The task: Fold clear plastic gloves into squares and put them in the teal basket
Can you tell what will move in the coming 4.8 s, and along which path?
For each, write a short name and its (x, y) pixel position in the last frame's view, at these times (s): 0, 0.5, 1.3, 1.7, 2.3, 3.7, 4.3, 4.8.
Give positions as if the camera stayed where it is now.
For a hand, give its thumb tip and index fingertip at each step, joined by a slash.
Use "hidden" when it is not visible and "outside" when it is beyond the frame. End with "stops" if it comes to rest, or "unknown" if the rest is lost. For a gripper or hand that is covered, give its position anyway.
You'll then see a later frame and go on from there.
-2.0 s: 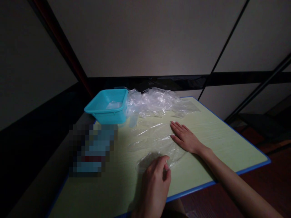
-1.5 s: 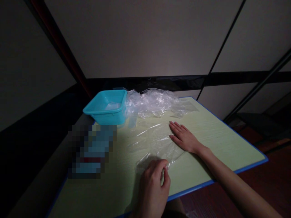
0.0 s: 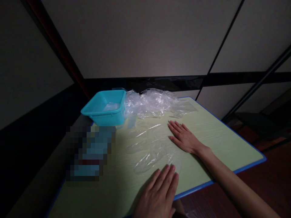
left hand: (175, 203)/(179, 175) (162, 196)/(173, 174) (167, 205)/(169, 181) (182, 214)/(176, 178) (163, 192)/(171, 174) (155, 191)/(157, 176) (165, 210)/(172, 173) (153, 203)/(171, 177)

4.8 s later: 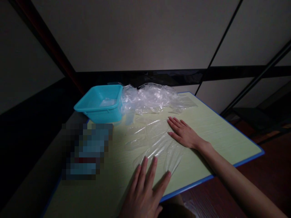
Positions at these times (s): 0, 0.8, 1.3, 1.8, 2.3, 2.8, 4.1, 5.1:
left hand: (152, 198)/(171, 173) (153, 186)/(171, 174) (160, 189)/(172, 173) (163, 190)/(173, 173) (164, 191)/(172, 173) (163, 190)/(172, 173) (159, 186)/(172, 172) (147, 185)/(172, 173)
right hand: (169, 133)/(167, 121) (169, 133)/(167, 120) (171, 131)/(171, 117) (174, 128)/(176, 116) unknown

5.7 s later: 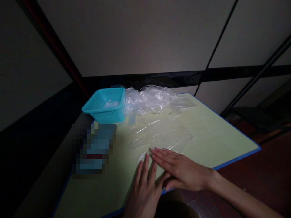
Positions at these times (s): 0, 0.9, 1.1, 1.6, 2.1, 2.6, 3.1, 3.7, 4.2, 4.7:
left hand: (164, 183)/(172, 168) (152, 181)/(172, 169) (153, 181)/(172, 169) (152, 181)/(172, 168) (152, 181)/(172, 169) (154, 182)/(172, 169) (150, 182)/(172, 169) (158, 183)/(173, 168) (155, 183)/(172, 169) (152, 183)/(172, 169)
right hand: (164, 193)/(151, 156) (197, 132)/(194, 143) (181, 152)/(166, 157) (189, 122)/(181, 123) (190, 142)/(182, 127) (185, 191)/(168, 156) (194, 152)/(187, 133) (180, 199)/(163, 160) (187, 168)/(176, 143) (189, 148)/(183, 128)

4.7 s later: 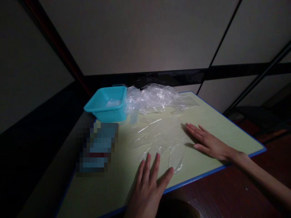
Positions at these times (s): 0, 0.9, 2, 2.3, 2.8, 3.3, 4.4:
left hand: (153, 181)/(174, 168) (156, 195)/(174, 169) (154, 199)/(171, 171) (150, 197)/(170, 173) (177, 190)/(180, 163) (176, 183)/(181, 164) (177, 193)/(184, 179)

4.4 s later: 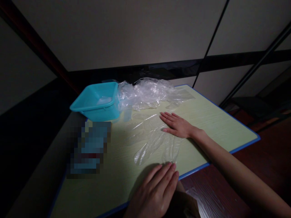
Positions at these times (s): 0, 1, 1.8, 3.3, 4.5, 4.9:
left hand: (173, 190)/(180, 174) (174, 191)/(180, 178) (172, 188)/(179, 178) (173, 189)/(179, 180) (153, 158)/(145, 141) (156, 160)/(145, 144)

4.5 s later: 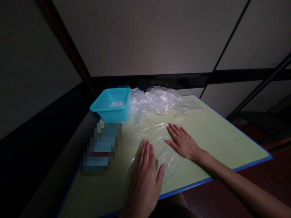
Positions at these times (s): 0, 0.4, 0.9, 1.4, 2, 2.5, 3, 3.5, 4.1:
right hand: (166, 143)/(167, 127) (166, 143)/(167, 127) (167, 143)/(168, 127) (176, 135)/(178, 122) (177, 133)/(181, 121) (185, 139)/(182, 119) (194, 154)/(180, 123) (197, 151)/(184, 119) (196, 155)/(182, 122)

